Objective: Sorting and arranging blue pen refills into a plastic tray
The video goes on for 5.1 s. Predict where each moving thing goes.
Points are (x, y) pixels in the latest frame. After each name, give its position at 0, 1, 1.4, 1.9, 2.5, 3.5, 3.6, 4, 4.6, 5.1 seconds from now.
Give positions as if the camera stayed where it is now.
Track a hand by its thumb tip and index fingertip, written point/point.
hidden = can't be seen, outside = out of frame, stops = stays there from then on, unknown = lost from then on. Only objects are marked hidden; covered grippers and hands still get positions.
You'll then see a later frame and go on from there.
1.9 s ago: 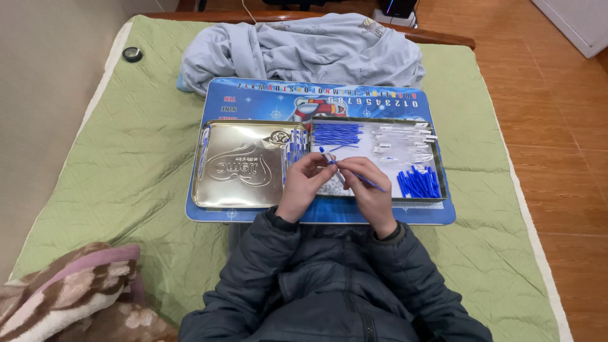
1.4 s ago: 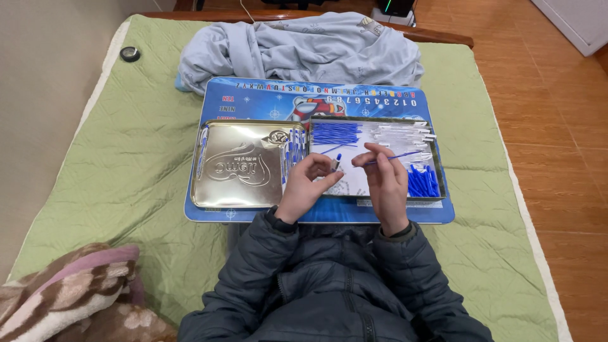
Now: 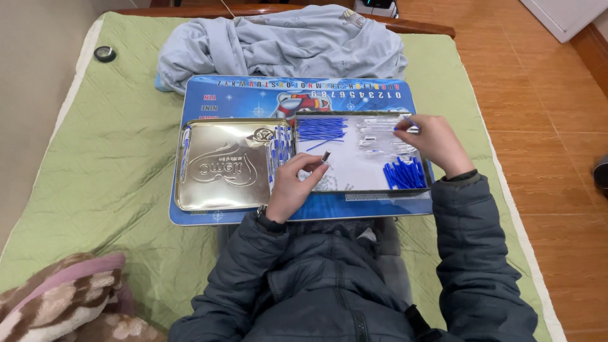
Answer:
blue pen refill: (405, 128) hidden hidden (374, 146) (437, 115) (340, 156) (341, 149) hidden hidden hidden
clear pen barrel with white grip: (322, 161) (321, 171) (321, 157) (342, 140) (402, 94) hidden hidden hidden hidden (352, 116)
blue pen refill: hidden hidden hidden hidden (331, 148) (302, 124) (303, 124) (317, 138) hidden hidden
left hand: (326, 168)/(326, 159) (314, 163)/(305, 138) (297, 152)/(294, 137) (320, 163)/(320, 152) (326, 166)/(328, 159) (299, 151)/(297, 144) (299, 151)/(298, 145) (309, 156)/(306, 143) (296, 156)/(300, 145) (298, 159)/(304, 150)
right hand: (398, 136)/(397, 131) (346, 188)/(338, 177) (347, 178)/(338, 163) (336, 147)/(337, 140) (385, 101)/(385, 93) (337, 173)/(340, 169) (334, 160)/(336, 158) (315, 141)/(317, 140) (330, 143)/(337, 140) (363, 129)/(356, 122)

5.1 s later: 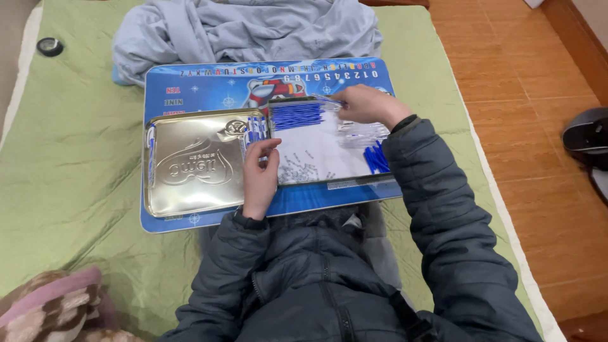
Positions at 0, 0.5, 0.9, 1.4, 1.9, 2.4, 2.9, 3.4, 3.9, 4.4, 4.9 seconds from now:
blue pen refill: hidden (366, 100) (370, 100) (332, 102) (334, 125) (304, 154) (314, 144) (331, 135) (329, 138) (313, 149) (315, 158)
clear pen barrel with white grip: (329, 101) (359, 102) hidden hidden hidden hidden hidden hidden hidden hidden hidden
clear pen barrel with white grip: hidden hidden hidden (244, 153) (250, 142) (275, 145) (260, 133) (274, 130) (268, 136) (282, 140) (286, 148)
left hand: (275, 153)/(279, 143) (276, 154)/(281, 143) (254, 151)/(255, 139) (239, 153)/(241, 143) (256, 146)/(249, 122) (254, 136)/(225, 112) (282, 138)/(281, 129) (271, 139)/(264, 126) (276, 141)/(270, 134) (284, 143)/(281, 131) (283, 144)/(276, 132)
right hand: (341, 114)/(334, 107) (375, 117)/(374, 112) (368, 110)/(368, 105) (332, 110)/(326, 111) (326, 127)/(317, 122) (292, 155)/(284, 145) (304, 141)/(300, 130) (322, 135)/(315, 127) (319, 137)/(312, 129) (306, 148)/(299, 139) (302, 151)/(295, 143)

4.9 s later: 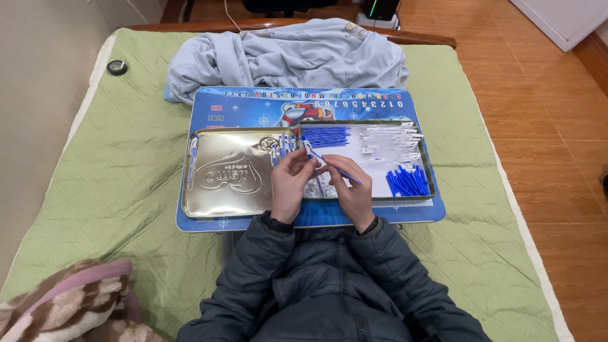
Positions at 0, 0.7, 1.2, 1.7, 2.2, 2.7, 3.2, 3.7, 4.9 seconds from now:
blue pen refill: (342, 173) (349, 168) (363, 158) (358, 161) (428, 132) (423, 147) (419, 157) hidden (401, 129)
clear pen barrel with white grip: (314, 163) (318, 169) (315, 168) (318, 175) (318, 165) (307, 156) (307, 156) (314, 166) (366, 146)
blue pen clicker: hidden (310, 150) (315, 150) (335, 165) (381, 137) (397, 159) (407, 174) hidden hidden
left hand: (313, 160)/(307, 148) (319, 166)/(314, 155) (322, 167)/(316, 157) (332, 172)/(323, 167) (324, 169)/(320, 160) (310, 160)/(306, 151) (312, 162)/(307, 152) (310, 162)/(306, 144) (361, 170)/(358, 151)
right hand: (331, 166)/(325, 158) (335, 166)/(328, 161) (362, 155)/(347, 151) (334, 166)/(332, 158) (396, 131)/(391, 126) (414, 158)/(417, 155) (412, 175)/(416, 171) (360, 169)/(354, 161) (374, 129)/(374, 124)

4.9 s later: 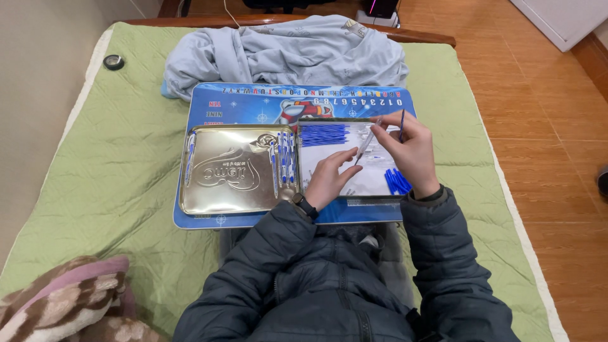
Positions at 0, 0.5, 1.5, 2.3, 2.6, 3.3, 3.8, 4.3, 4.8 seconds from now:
blue pen refill: (402, 126) (367, 148) (371, 134) hidden hidden hidden (408, 106) (410, 127) (414, 133)
clear pen barrel with white grip: (366, 143) (362, 140) (357, 134) hidden hidden (374, 131) (373, 130) (385, 130) hidden
blue pen refill: (356, 161) (345, 158) (321, 138) hidden hidden hidden hidden hidden hidden
left hand: (360, 167)/(358, 149) (342, 150)/(343, 141) (331, 161)/(329, 162) (331, 176)/(332, 176) (332, 172)/(338, 161) (321, 169)/(332, 161) (364, 148)/(367, 134) (367, 148)/(369, 132) (270, 132)/(274, 126)
right hand: (374, 126)/(374, 121) (355, 154)/(354, 147) (369, 147)/(371, 144) (341, 133)/(345, 131) (331, 132)/(335, 125) (383, 139)/(378, 131) (383, 120)/(381, 114) (404, 143)/(406, 139) (407, 150)/(408, 143)

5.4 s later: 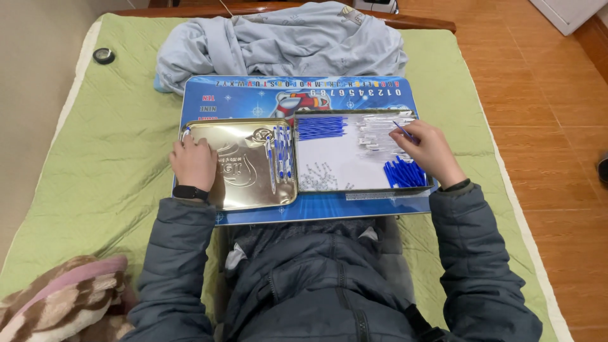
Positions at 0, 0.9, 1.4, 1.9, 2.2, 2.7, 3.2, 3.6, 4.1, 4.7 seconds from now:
blue pen refill: (404, 130) (383, 150) (381, 153) (369, 160) (357, 169) (346, 173) (358, 166) (361, 165) (364, 162) (375, 159)
clear pen barrel with white grip: (271, 164) (260, 147) (299, 148) (301, 149) (317, 161) (320, 164) (325, 170) (325, 169) (324, 170) (316, 175)
blue pen clicker: hidden hidden hidden hidden hidden (311, 140) (320, 146) (321, 150) (319, 148) (343, 160)
left hand: (213, 152)/(203, 148) (258, 156)/(253, 139) (300, 156)/(300, 143) (301, 151)/(303, 140) (315, 153)/(312, 143) (321, 158)/(318, 146) (328, 165)/(325, 152) (328, 168)/(325, 156) (328, 167)/(324, 155) (332, 171)/(328, 163)
right hand: (393, 137)/(394, 134) (377, 153)/(372, 160) (371, 147)/(356, 157) (353, 153)/(344, 147) (338, 162)/(331, 155) (332, 164)/(325, 156) (336, 162)/(333, 158) (342, 161)/(335, 159) (350, 157)/(340, 159) (343, 161)/(343, 155)

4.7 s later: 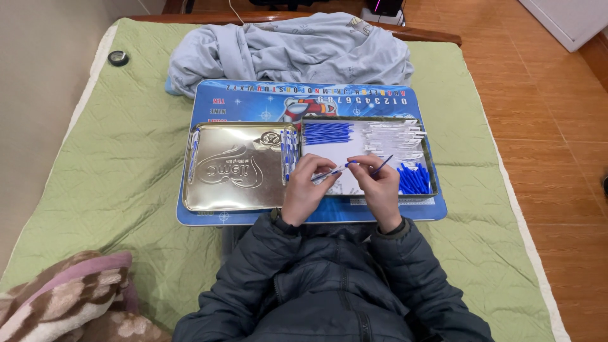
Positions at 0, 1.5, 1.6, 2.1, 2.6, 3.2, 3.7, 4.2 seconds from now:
blue pen refill: (382, 164) hidden hidden hidden (413, 147) (449, 94) hidden hidden
clear pen barrel with white grip: (328, 175) (307, 150) (309, 151) (329, 167) (356, 150) (394, 81) (399, 103) (383, 133)
blue pen clicker: (351, 164) (391, 171) hidden hidden hidden hidden hidden hidden
blue pen refill: hidden hidden hidden hidden hidden (338, 145) (328, 137) (327, 136)
left hand: (340, 174)/(336, 166) (310, 156)/(307, 146) (311, 157)/(307, 148) (320, 165)/(310, 139) (329, 163)/(334, 155) (330, 164)/(330, 160) (322, 160)/(322, 155) (322, 161)/(322, 157)
right hand: (351, 165)/(351, 159) (385, 180)/(389, 173) (384, 175)/(386, 168) (343, 186)/(334, 172) (373, 147)/(373, 137) (395, 79)/(394, 66) (399, 107)/(400, 100) (391, 136)/(391, 134)

